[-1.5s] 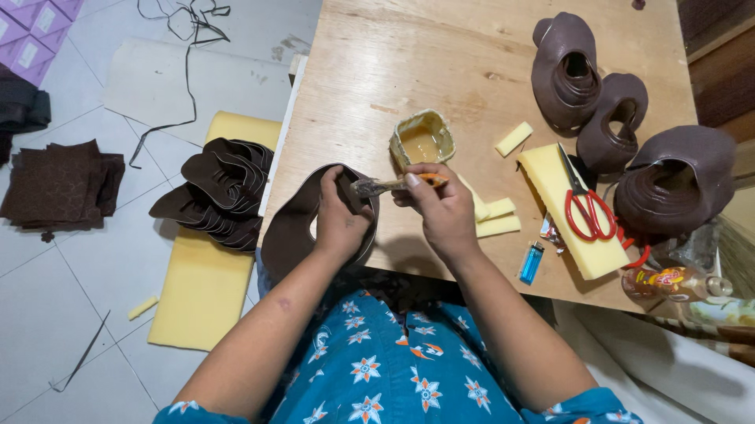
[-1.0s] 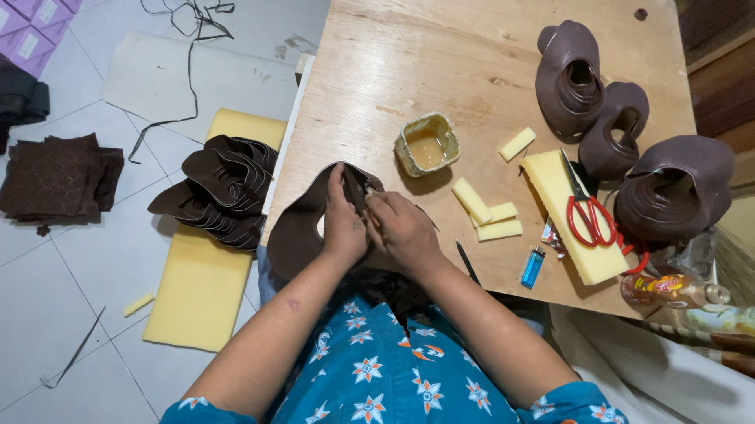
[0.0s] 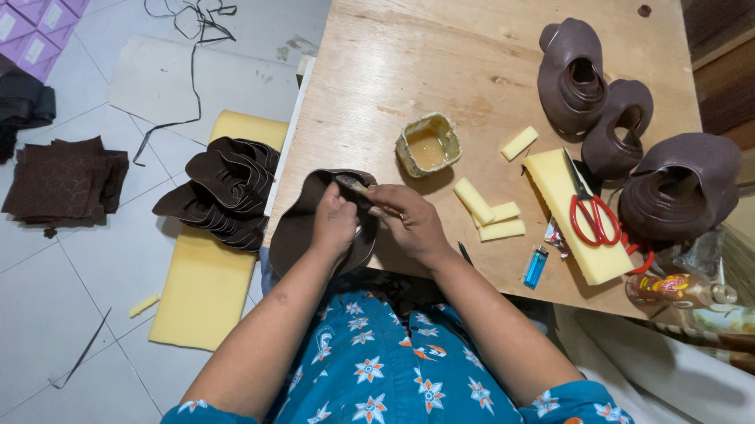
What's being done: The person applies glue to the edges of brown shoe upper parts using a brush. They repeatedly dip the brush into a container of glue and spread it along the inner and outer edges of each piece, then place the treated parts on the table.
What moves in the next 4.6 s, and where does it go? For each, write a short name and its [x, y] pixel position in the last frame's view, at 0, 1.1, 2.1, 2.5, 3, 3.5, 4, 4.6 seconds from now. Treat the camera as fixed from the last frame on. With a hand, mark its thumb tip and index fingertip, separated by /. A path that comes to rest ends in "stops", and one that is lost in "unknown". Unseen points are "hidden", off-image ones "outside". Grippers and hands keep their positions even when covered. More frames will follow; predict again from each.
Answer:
glue brush with orange handle: [370, 196] [439, 155] [381, 171] [399, 180] [398, 184] [401, 184] [391, 179] [399, 178]
brown shoe upper: [309, 227] [320, 219] [323, 215] [325, 219] stops
left hand: [356, 204]/[361, 178] [357, 197]/[343, 168] [361, 192]/[334, 160] [366, 196]/[357, 177] [363, 185]/[349, 169] [360, 190]/[358, 180] [350, 192]/[345, 187] [355, 196]/[346, 197]
right hand: [376, 212]/[370, 194] [439, 163]/[443, 154] [382, 174]/[387, 163] [400, 186]/[404, 174] [412, 184]/[410, 176] [414, 178]/[417, 173] [395, 176]/[399, 170] [396, 181]/[401, 176]

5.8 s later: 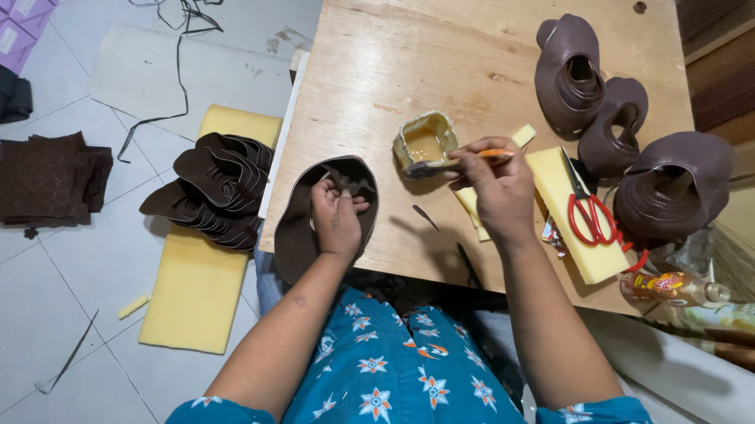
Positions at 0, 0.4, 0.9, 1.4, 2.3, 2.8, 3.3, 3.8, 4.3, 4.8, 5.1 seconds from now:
glue brush with orange handle: [455, 163] [374, 179] [368, 173] [366, 181] [369, 170] [380, 179] [384, 187] [393, 183] [399, 181] [406, 187] [412, 185]
brown shoe upper: [311, 218] [308, 216] [309, 216] [308, 217] [311, 216] [312, 218] [317, 218] [326, 220] [331, 220] [323, 222] [316, 220]
left hand: [347, 191]/[338, 179] [344, 190]/[335, 177] [344, 195]/[323, 167] [345, 196]/[322, 168] [352, 193]/[325, 167] [350, 199]/[325, 169] [352, 201]/[334, 170] [359, 205]/[348, 172] [363, 210]/[356, 175] [357, 206]/[344, 171] [350, 199]/[331, 169]
right hand: [467, 159]/[470, 150] [374, 182]/[379, 173] [372, 183]/[369, 172] [371, 185]/[368, 175] [371, 176]/[366, 167] [380, 183]/[377, 178] [389, 190]/[387, 183] [395, 183]/[398, 179] [399, 186]/[403, 179] [413, 177]/[415, 177] [423, 184]/[426, 180]

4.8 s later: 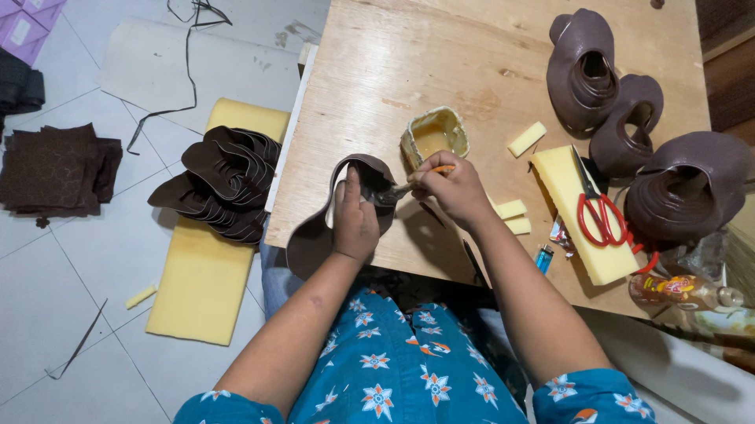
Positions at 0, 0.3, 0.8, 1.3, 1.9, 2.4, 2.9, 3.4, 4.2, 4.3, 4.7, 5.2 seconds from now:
glue brush with orange handle: [413, 184] [418, 182] [454, 168] [431, 191] [425, 196] [467, 129] [476, 126] [457, 165] [322, 218] [326, 212] [323, 220] [336, 210]
brown shoe upper: [329, 217] [322, 215] [331, 213] [330, 208] [347, 150] [319, 141] [297, 157] [322, 163] [325, 166] [331, 169] [334, 164] [341, 170]
left hand: [363, 201]/[351, 166] [356, 195]/[338, 164] [373, 205]/[374, 175] [369, 211]/[367, 197] [387, 211]/[365, 198] [307, 197]/[296, 182] [242, 194]/[266, 188] [253, 193]/[282, 189] [265, 213]/[303, 210] [266, 213]/[301, 209] [264, 210]/[305, 208] [277, 214]/[314, 207]
right hand: [420, 174]/[421, 174] [430, 180]/[433, 177] [437, 178]/[430, 167] [421, 202]/[423, 201] [404, 206]/[406, 207] [478, 119]/[471, 125] [470, 129]/[478, 122] [486, 162]/[480, 154] [326, 226]/[327, 211] [329, 224]/[329, 207] [336, 234]/[330, 217] [346, 224]/[343, 210]

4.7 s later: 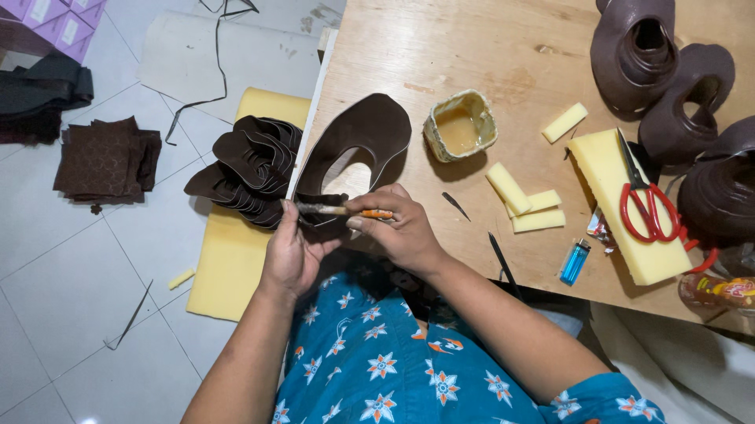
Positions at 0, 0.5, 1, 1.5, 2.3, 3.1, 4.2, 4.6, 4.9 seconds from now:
glue brush with orange handle: [343, 211] [356, 201] [358, 212] [353, 213] [428, 152] [514, 119] [403, 191] [382, 204] [395, 206]
brown shoe upper: [355, 153] [362, 159] [354, 155] [351, 156] [351, 163] [360, 144] [382, 166] stops
left hand: [286, 201]/[327, 197] [298, 204]/[336, 197] [294, 203]/[304, 176] [290, 209]/[298, 178] [313, 220]/[295, 178] [311, 207]/[309, 165] [342, 219]/[327, 167] [351, 216]/[326, 169] [350, 220]/[324, 165]
right hand: [356, 225]/[350, 208] [366, 215]/[363, 200] [372, 215]/[367, 204] [360, 214]/[357, 205] [451, 149]/[444, 145] [504, 127]/[515, 122] [416, 173]/[415, 173] [369, 214]/[379, 201] [390, 212]/[395, 207]

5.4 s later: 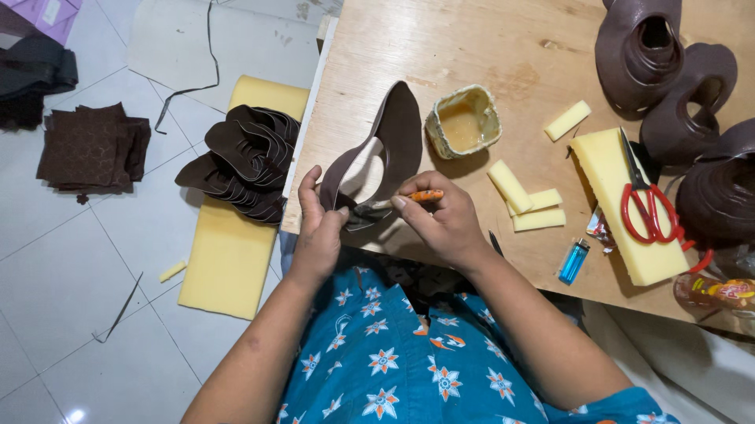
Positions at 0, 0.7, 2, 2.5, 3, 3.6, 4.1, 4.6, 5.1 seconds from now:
glue brush with orange handle: [396, 201] [398, 205] [424, 199] [396, 212] [406, 205] [434, 187] [375, 212] [378, 222] [377, 213]
brown shoe upper: [377, 163] [386, 159] [380, 166] [387, 169] [373, 161] [376, 168] [386, 170] stops
left hand: [343, 214]/[321, 167] [354, 225]/[336, 175] [346, 211]/[331, 178] [357, 215]/[336, 182] [340, 208]/[331, 173] [332, 205]/[338, 178] [318, 199]/[336, 175] [324, 205]/[338, 178] [339, 212]/[322, 177]
right hand: [399, 204]/[403, 196] [394, 209]/[399, 201] [439, 191]/[446, 185] [391, 219]/[399, 212] [425, 194]/[426, 192] [443, 188]/[449, 179] [388, 217]/[382, 207] [394, 212]/[391, 212] [385, 204]/[388, 202]

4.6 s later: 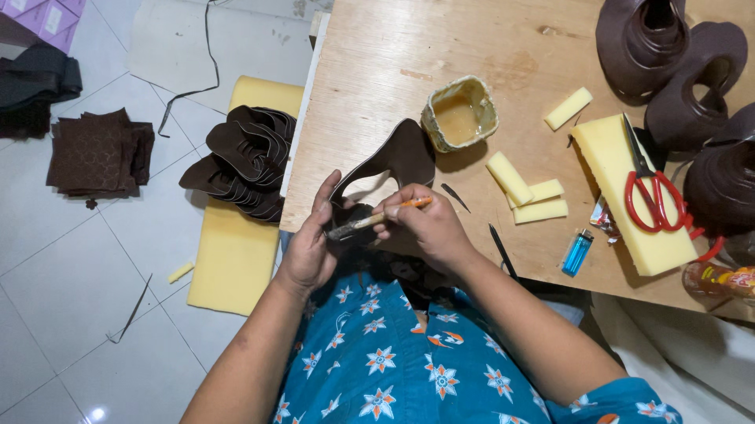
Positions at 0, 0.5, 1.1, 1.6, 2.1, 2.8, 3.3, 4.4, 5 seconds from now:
glue brush with orange handle: [377, 218] [376, 209] [371, 209] [410, 192] [541, 114] [513, 100] [512, 116] hidden [515, 87]
brown shoe upper: [382, 171] [380, 171] [373, 184] [367, 185] [326, 118] outside outside stops
brown shoe upper: [642, 29] [642, 29] [642, 29] [642, 29] [642, 29] [642, 29] [642, 29] [644, 8] [493, 19]
left hand: [323, 203]/[336, 175] [338, 210]/[321, 175] [336, 210]/[317, 186] [316, 199]/[317, 184] [264, 157]/[282, 136] outside outside [603, 98]/[610, 81] [455, 139]/[468, 140]
right hand: [393, 208]/[390, 208] [384, 200]/[387, 198] [374, 194]/[377, 194] [440, 165]/[433, 169] [534, 136]/[540, 117] [492, 151]/[513, 114] [486, 163]/[508, 129] [478, 168]/[498, 133] [490, 133]/[511, 96]

